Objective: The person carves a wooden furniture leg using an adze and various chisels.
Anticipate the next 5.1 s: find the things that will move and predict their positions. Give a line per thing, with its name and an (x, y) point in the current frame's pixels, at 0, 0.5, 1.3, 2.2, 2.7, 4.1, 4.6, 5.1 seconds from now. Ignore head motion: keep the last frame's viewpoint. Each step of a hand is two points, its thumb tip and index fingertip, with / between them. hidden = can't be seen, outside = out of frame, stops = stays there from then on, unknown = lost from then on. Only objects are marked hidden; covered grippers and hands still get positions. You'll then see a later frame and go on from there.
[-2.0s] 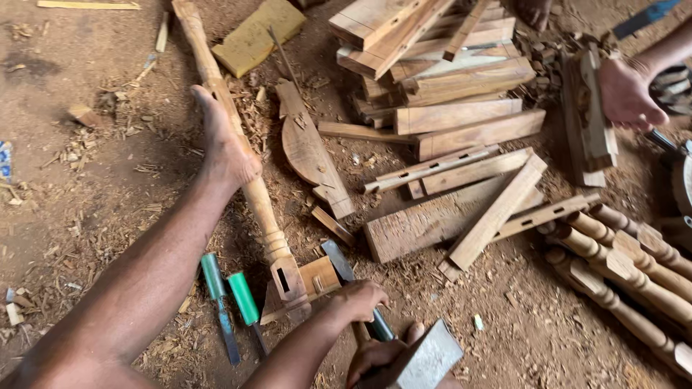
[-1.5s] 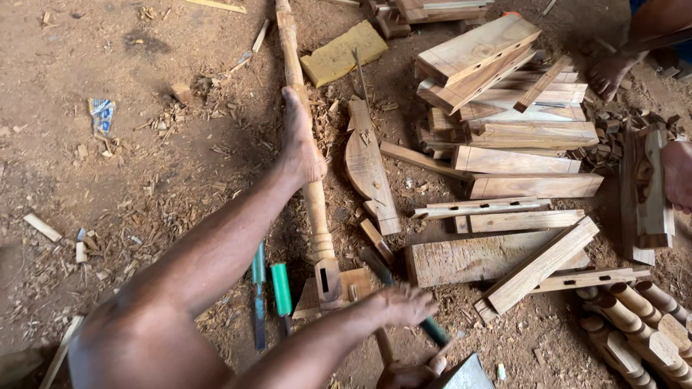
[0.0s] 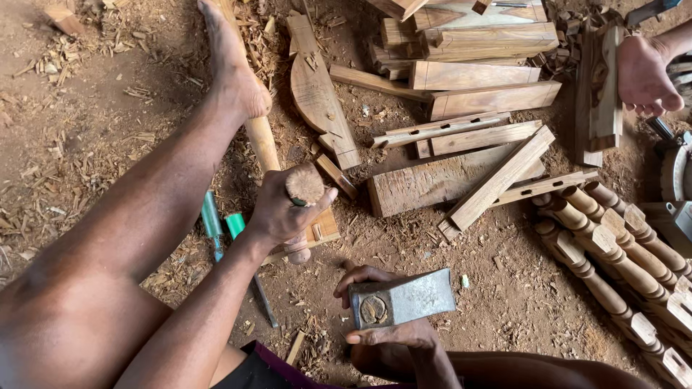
adze with steel head and wooden handle: (400, 300) (401, 297) (396, 284) (339, 226) (365, 191) (416, 265) (404, 267) (382, 198)
wide chisel with dark green handle: (304, 189) (306, 188) (305, 192) (280, 199) (287, 177) (301, 181) (303, 180) (295, 187)
left hand: (331, 192)/(317, 201) (330, 190)/(321, 194) (325, 197)/(323, 194) (308, 221)/(310, 180) (314, 198)/(315, 190) (327, 185)/(312, 194) (326, 185)/(323, 182) (318, 197)/(317, 188)
right hand: (351, 337)/(344, 288) (351, 334)/(345, 286) (340, 311)/(340, 258) (265, 217)/(287, 179) (298, 191)/(277, 173) (366, 249)/(382, 219) (350, 258)/(369, 221) (300, 219)/(329, 154)

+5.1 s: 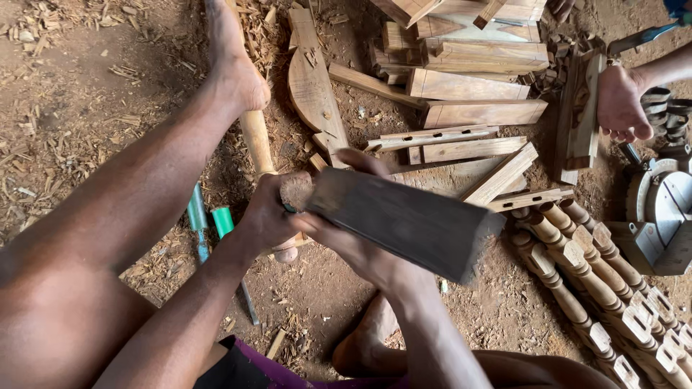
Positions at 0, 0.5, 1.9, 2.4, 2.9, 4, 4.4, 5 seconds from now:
adze with steel head and wooden handle: (398, 221) (319, 224) (397, 289) (409, 296) (347, 255) (400, 290) (404, 292) (425, 289)
wide chisel with dark green handle: (294, 194) (272, 210) (284, 183) (303, 192) (289, 209) (268, 186) (295, 189) (246, 196)
left hand: (318, 207)/(317, 197) (290, 207)/(304, 209) (313, 173)/(298, 185) (322, 192)/(319, 190) (305, 230)/(301, 221) (297, 187)/(292, 181) (319, 195)/(319, 168) (290, 177)/(277, 180)
right hand: (313, 238)/(343, 170) (258, 233)/(273, 186) (343, 268)/(363, 231) (365, 281)/(377, 243) (294, 250)/(327, 190) (346, 273)/(363, 244) (350, 274)/(369, 241) (382, 266)/(393, 241)

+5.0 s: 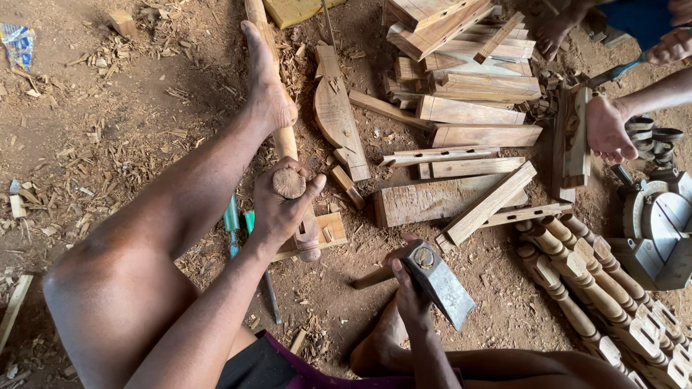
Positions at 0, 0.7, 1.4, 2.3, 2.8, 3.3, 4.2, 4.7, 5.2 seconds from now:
adze with steel head and wooden handle: (435, 280) (420, 280) (459, 281) (458, 277) (458, 277) (447, 273) (442, 272) (405, 188) (341, 175)
wide chisel with dark green handle: (289, 187) (312, 193) (337, 300) (342, 284) stops
narrow chisel with bright green handle: (266, 276) (266, 276) (266, 276) (269, 252) (279, 228) (312, 158) (286, 152) (317, 167) (301, 177)
left hand: (319, 178)/(307, 181) (336, 195)/(325, 200) (382, 378)/(385, 363) (260, 195)/(254, 196) (279, 201)/(276, 194) (312, 168)/(304, 165) (303, 163)/(301, 173) (324, 175)/(326, 178) (312, 192)/(324, 192)
right hand: (395, 259)/(404, 239) (377, 263)/(391, 240) (422, 255)/(436, 235) (421, 251)/(436, 231) (421, 249)/(433, 230) (405, 251)/(421, 226) (400, 252)/(415, 226) (333, 205)/(359, 160) (295, 205)/(312, 176)

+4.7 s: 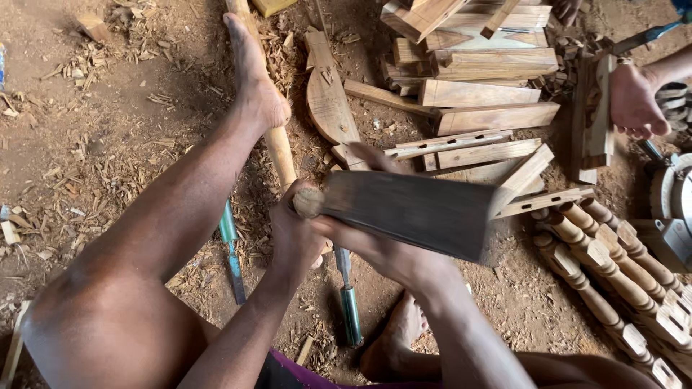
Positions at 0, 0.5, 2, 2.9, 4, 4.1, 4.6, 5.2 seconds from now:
adze with steel head and wooden handle: (409, 214) (338, 200) (445, 285) (422, 275) (348, 250) (363, 251) (423, 282) (432, 293)
narrow chisel with bright green handle: (308, 205) (294, 211) (325, 219) (361, 228) (342, 240) (356, 272) (322, 237) (291, 172)
left hand: (322, 195)/(324, 198) (311, 212)/(325, 210) (319, 198)/(307, 204) (337, 221)/(334, 208) (313, 228)/(325, 223) (336, 245)/(330, 229) (315, 207)/(310, 219) (291, 132)/(285, 150)
right hand: (331, 239)/(357, 185) (291, 238)/(308, 202) (393, 267)/(405, 237) (364, 278)/(383, 215) (319, 264)/(332, 218) (326, 268)/(335, 222) (373, 266)/(393, 228) (385, 274)/(402, 238)

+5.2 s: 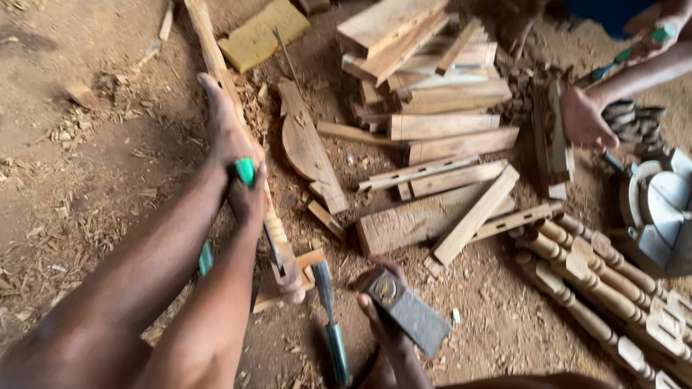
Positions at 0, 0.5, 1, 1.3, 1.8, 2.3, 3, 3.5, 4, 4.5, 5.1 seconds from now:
adze with steel head and wooden handle: (405, 310) (402, 306) (401, 306) (380, 303) (347, 276) (393, 295) (396, 292) (398, 297) (406, 306) (408, 302) (405, 300)
narrow chisel with bright green handle: (257, 205) (259, 206) (240, 236) (269, 249) (267, 245) (253, 200) (262, 195) (289, 233) (277, 237) (266, 234) (245, 231)
left hand: (261, 165)/(258, 183) (265, 196)/(265, 195) (266, 223)/(259, 227) (281, 232)/(277, 246) (288, 238)/(285, 240) (264, 183)/(262, 189) (272, 173)/(269, 178) (298, 239)/(283, 240) (289, 240)/(280, 241) (284, 232)/(272, 215) (268, 217)/(263, 227)
right hand: (356, 296)/(373, 258) (351, 298)/(366, 257) (354, 294)/(369, 257) (318, 297)/(342, 245) (283, 291)/(298, 239) (343, 294)/(359, 251) (347, 283)/(362, 246) (345, 288)/(362, 249) (354, 293)/(370, 254) stops

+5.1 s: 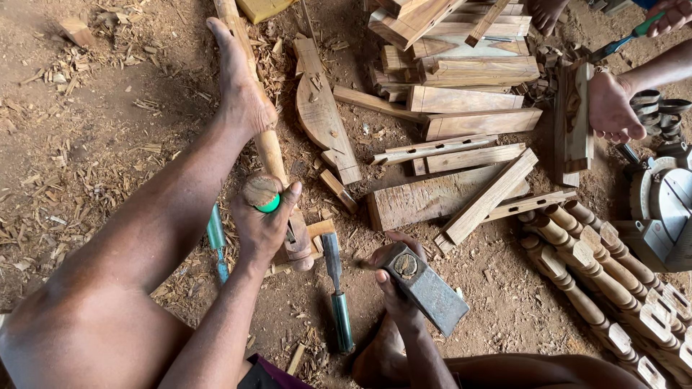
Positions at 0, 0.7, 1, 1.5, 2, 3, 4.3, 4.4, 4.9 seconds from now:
adze with steel head and wooden handle: (425, 287) (318, 187) (322, 199) (358, 219) (371, 275) hidden (345, 281) stops
narrow chisel with bright green handle: (267, 201) (277, 200) (277, 202) (285, 198) (274, 196) (271, 185) (291, 186) (291, 186) (291, 211)
left hand: (294, 188)/(286, 199) (313, 201)/(305, 201) (313, 209)/(310, 202) (310, 197)/(307, 200) (302, 186)/(295, 195) (283, 174)/(277, 165) (309, 201)/(308, 192) (308, 201)/(309, 193) (305, 208)/(304, 195)
right hand: (377, 274)/(389, 237) (284, 230)/(303, 200) (285, 231)/(306, 211) (309, 242)/(320, 223) (364, 279)/(366, 282) (235, 162)/(237, 150) (266, 167)/(277, 162) (269, 168)/(280, 165) (260, 200)/(274, 193)

